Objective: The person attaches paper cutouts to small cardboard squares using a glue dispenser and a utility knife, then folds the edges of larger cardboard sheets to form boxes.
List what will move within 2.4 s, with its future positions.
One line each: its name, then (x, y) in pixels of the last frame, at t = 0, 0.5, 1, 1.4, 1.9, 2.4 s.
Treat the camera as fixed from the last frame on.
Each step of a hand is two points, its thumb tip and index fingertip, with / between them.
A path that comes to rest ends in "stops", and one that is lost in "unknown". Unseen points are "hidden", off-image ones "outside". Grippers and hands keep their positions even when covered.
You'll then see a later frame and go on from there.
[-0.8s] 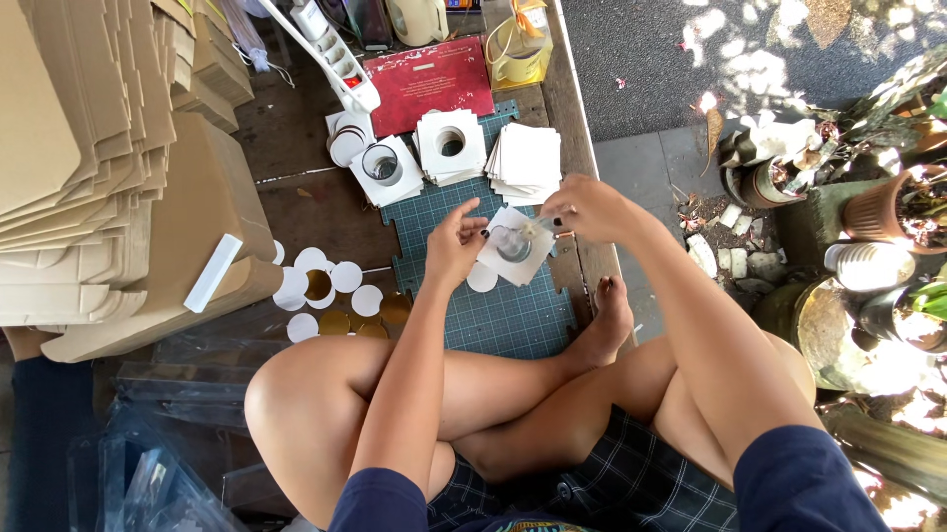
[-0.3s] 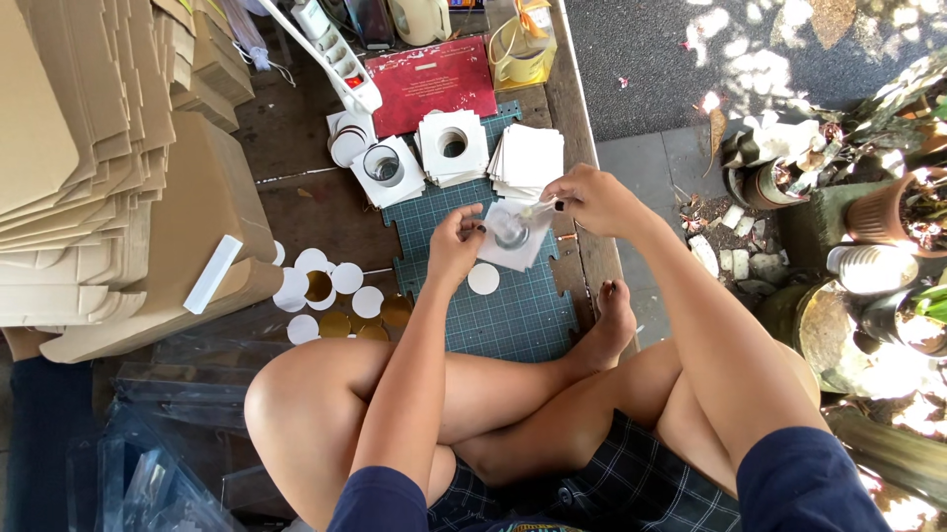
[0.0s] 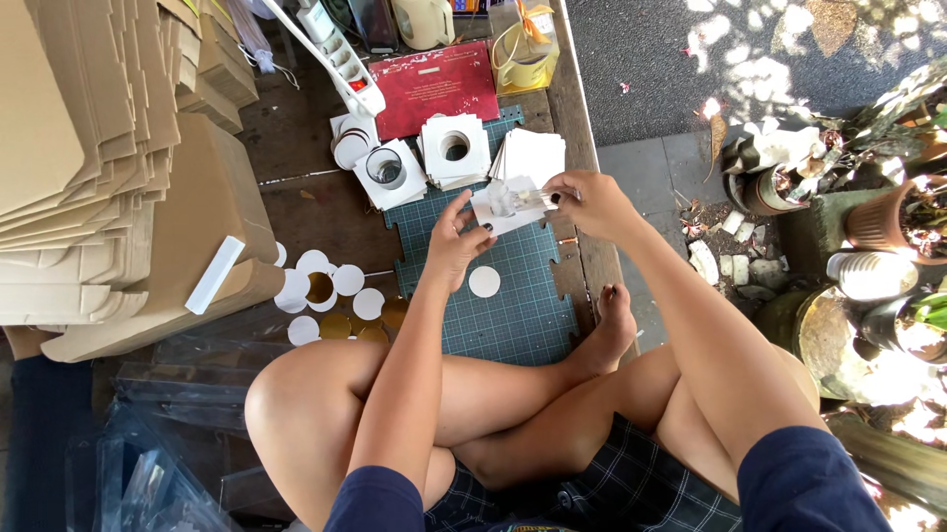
white square card with round hole: (511, 208) (496, 200) (490, 190) (490, 192) (483, 193) (461, 186)
clear plastic circle cutter tool: (515, 198) (505, 194) (499, 187) (501, 184) (494, 190) (522, 130)
left hand: (488, 231)/(469, 195) (490, 232)/(461, 188) (471, 226)/(433, 177) (472, 222)/(457, 182) (462, 204)/(462, 198) (451, 200)/(447, 202)
right hand: (558, 195)/(547, 191) (543, 199)/(533, 191) (539, 195)/(529, 186) (548, 194)/(538, 187) (539, 197)/(530, 178) (568, 160)/(560, 140)

